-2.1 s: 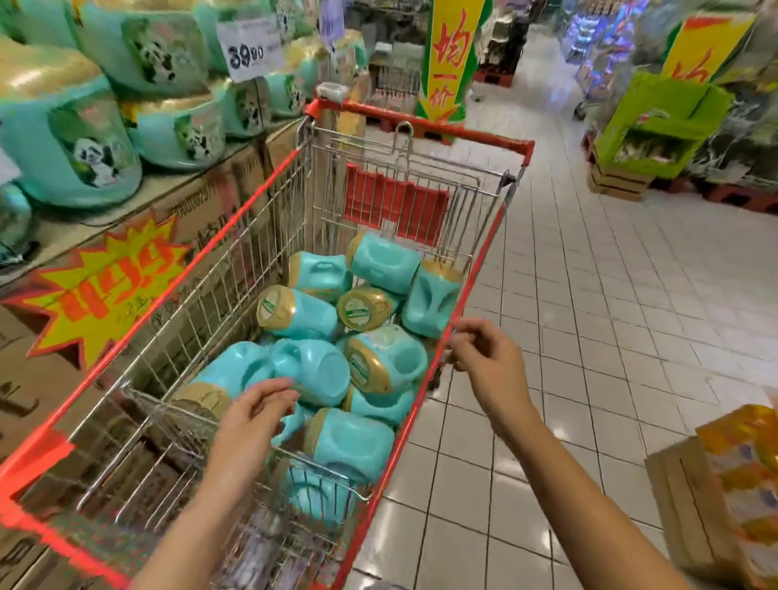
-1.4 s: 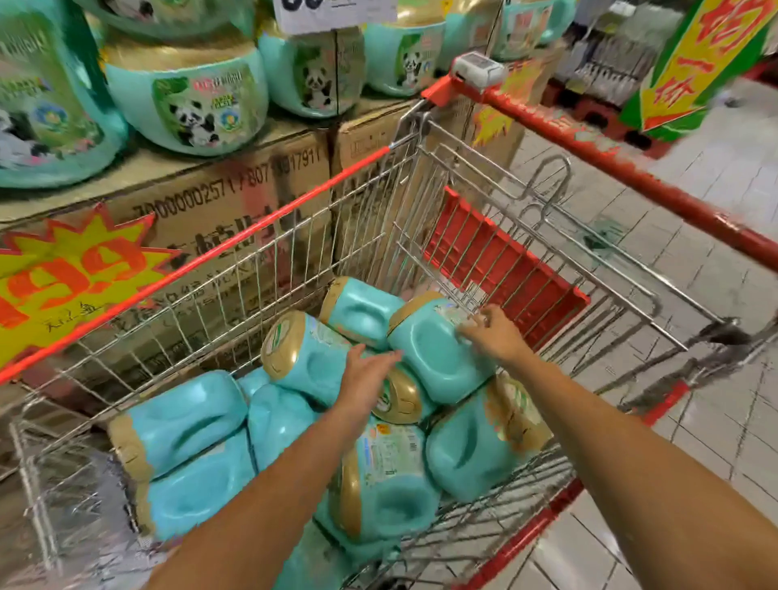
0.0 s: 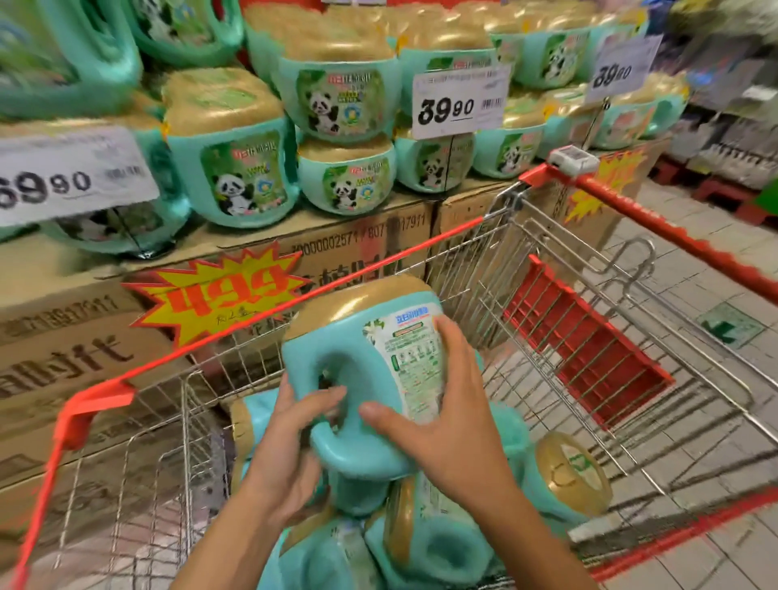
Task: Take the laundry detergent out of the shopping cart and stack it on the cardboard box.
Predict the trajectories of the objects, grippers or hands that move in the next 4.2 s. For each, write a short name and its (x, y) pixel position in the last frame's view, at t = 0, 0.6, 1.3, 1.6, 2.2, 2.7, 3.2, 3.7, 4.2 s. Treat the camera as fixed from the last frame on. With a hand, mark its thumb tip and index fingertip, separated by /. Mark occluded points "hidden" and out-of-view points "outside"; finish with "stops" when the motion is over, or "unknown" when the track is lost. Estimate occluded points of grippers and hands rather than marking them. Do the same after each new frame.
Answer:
teal detergent tub with gold lid: (367, 375) (335, 371) (205, 417) (12, 464) outside outside outside outside outside
left hand: (348, 401)/(344, 352) (294, 390)/(329, 339) (96, 453)/(151, 383) outside outside outside outside outside (112, 426)/(107, 411)
right hand: (365, 408)/(435, 316) (377, 375)/(398, 312) (249, 363)/(259, 379) (5, 472)/(63, 370) outside outside outside/(9, 197) outside/(15, 226) (225, 369)/(213, 359)

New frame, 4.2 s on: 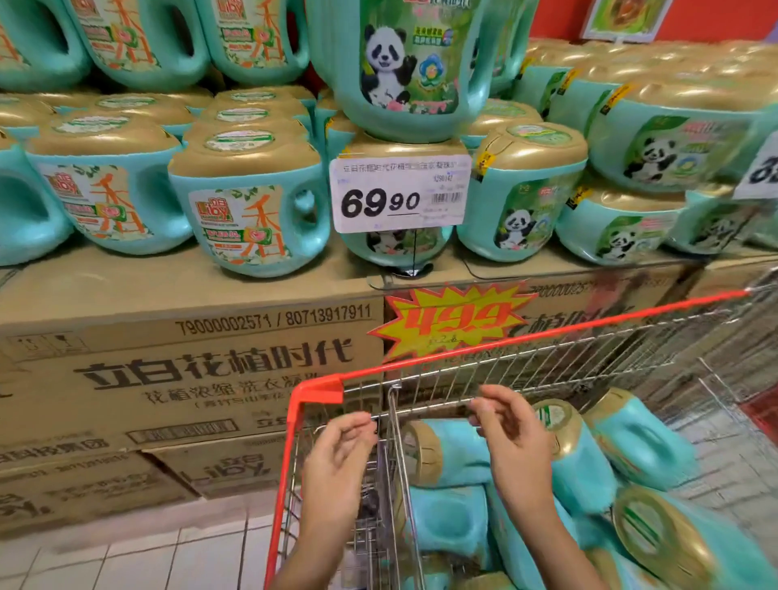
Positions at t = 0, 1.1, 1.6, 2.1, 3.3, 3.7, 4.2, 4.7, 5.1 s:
teal detergent tub with gold lid: (574, 455) (560, 449) (566, 439) (569, 428) (554, 436) (448, 463) (171, 406) (102, 247) (131, 238)
left hand: (376, 439)/(379, 425) (593, 433)/(529, 424) (581, 421)/(534, 415) (554, 418)/(520, 386) (591, 455)/(526, 423) (448, 515)/(400, 455) outside/(54, 411) outside (33, 274)/outside
right hand: (485, 410)/(484, 399) (574, 468)/(583, 443) (603, 449)/(606, 421) (663, 424)/(661, 383) (634, 428)/(619, 413) (521, 481)/(505, 416) (144, 444)/(209, 357) (49, 285)/(105, 219) (87, 276)/(164, 218)

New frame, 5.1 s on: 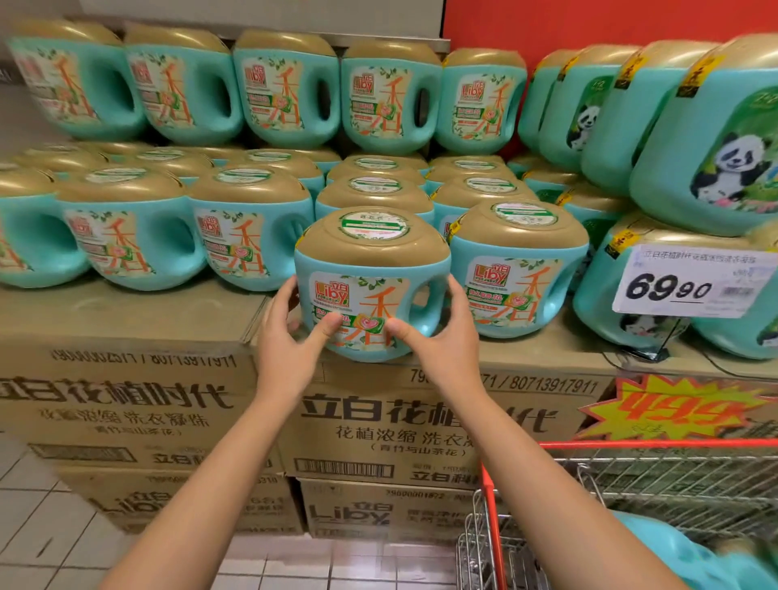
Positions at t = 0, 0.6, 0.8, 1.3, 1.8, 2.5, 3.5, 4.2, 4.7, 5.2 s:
teal detergent tub with gold lid: (372, 283) (375, 273) (376, 273) (392, 284) stops
teal detergent tub with gold lid: (634, 552) (634, 552) (634, 552) (634, 552) (634, 552) (634, 552) outside outside outside outside
left hand: (337, 314)/(297, 273) (352, 312)/(308, 276) (352, 309)/(308, 278) (419, 464)/(418, 440) outside outside outside outside outside unknown
right hand: (385, 323)/(439, 275) (391, 304)/(445, 281) (393, 302)/(434, 291) (515, 491)/(507, 470) outside outside/(732, 577) outside outside outside outside

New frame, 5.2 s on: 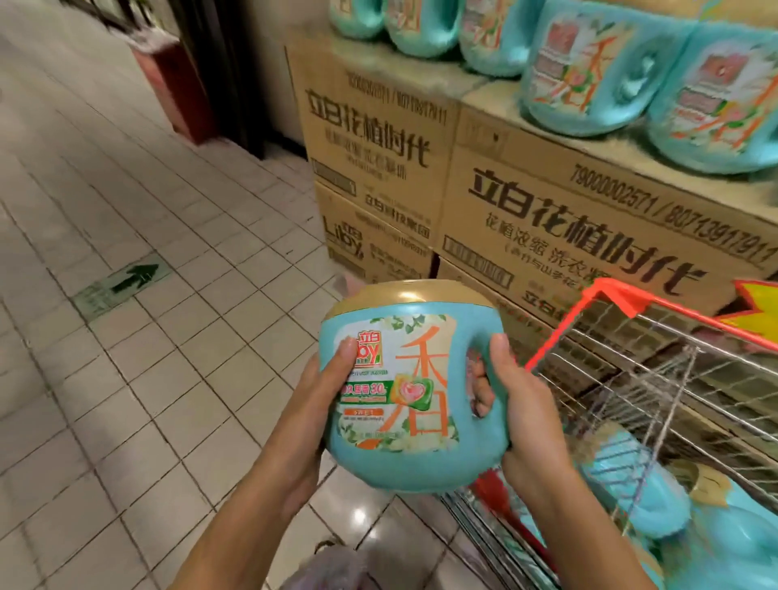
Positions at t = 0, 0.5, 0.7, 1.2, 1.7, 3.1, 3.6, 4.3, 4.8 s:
teal detergent tub with gold lid: (415, 384) (345, 290) (349, 240) (404, 125) (447, 42) (488, 39) (482, 30) stops
left hand: (359, 345)/(377, 345) (289, 230)/(311, 246) (308, 186)/(324, 202) (376, 84)/(380, 87) outside (456, 32)/(449, 3) (442, 28)/(427, 7) (383, 223)/(390, 219) (402, 361)/(412, 362)
right hand: (493, 331)/(474, 374) (401, 231)/(387, 276) (404, 187)/(390, 227) (412, 103)/(427, 112) (435, 38)/(487, 15) (538, 66)/(617, 70) (543, 83)/(605, 74) (415, 297)/(414, 283) (405, 525)/(407, 511)

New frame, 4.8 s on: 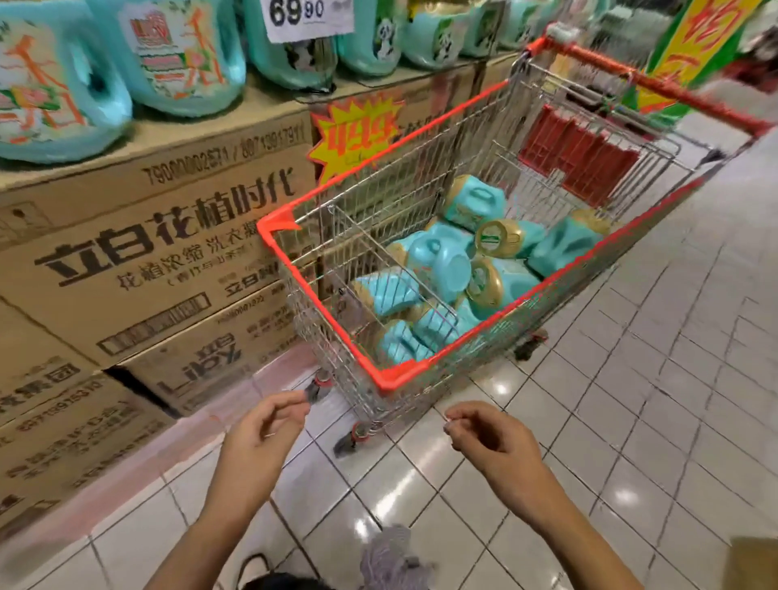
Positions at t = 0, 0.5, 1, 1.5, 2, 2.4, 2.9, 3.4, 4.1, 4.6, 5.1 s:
teal detergent tub with gold lid: (438, 259) (438, 259) (438, 259) (439, 260) (455, 250) (478, 208) (467, 189) (422, 277) outside outside outside
left hand: (302, 413)/(310, 401) (425, 319)/(438, 304) (437, 237)/(441, 229) (424, 270)/(424, 264) (429, 271)/(428, 267) (447, 213)/(436, 225) (447, 189)/(414, 191) (424, 300)/(361, 322) outside unknown
right hand: (450, 429)/(444, 423) (556, 296)/(555, 287) (486, 222)/(482, 218) (427, 246)/(430, 251) (453, 225)/(454, 236) (497, 178)/(502, 191) (465, 165)/(482, 190) (399, 222)/(400, 250) outside outside outside

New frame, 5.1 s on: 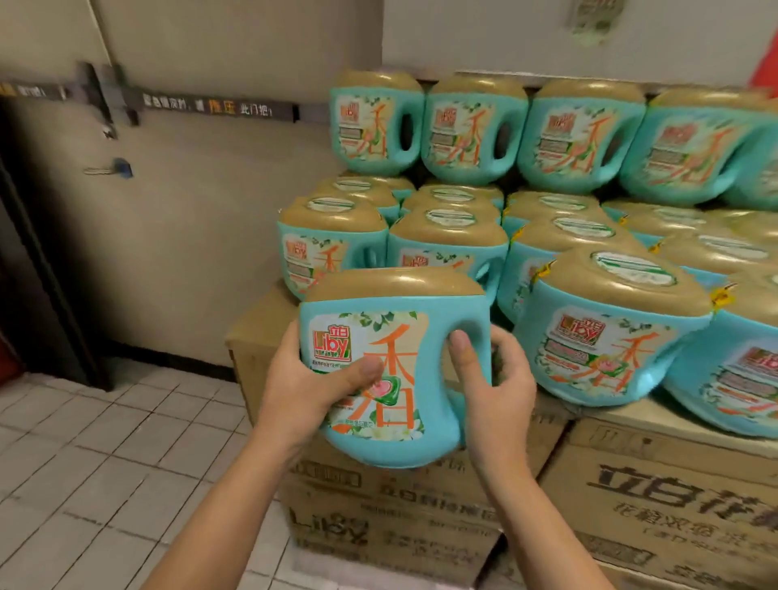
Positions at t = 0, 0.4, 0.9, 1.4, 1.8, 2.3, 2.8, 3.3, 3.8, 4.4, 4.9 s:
teal detergent tub with gold lid: (395, 365) (407, 308) (419, 299) (439, 301) (441, 303) (433, 304) hidden hidden hidden hidden hidden
left hand: (384, 377)/(348, 326) (403, 330)/(362, 267) (414, 333)/(364, 266) (441, 334)/(386, 274) (447, 332)/(382, 282) (434, 524)/(447, 517) outside unknown
right hand: (449, 332)/(455, 325) (406, 336)/(469, 284) (521, 337)/(566, 324) (585, 349)/(652, 335) (584, 354)/(658, 350) outside unknown

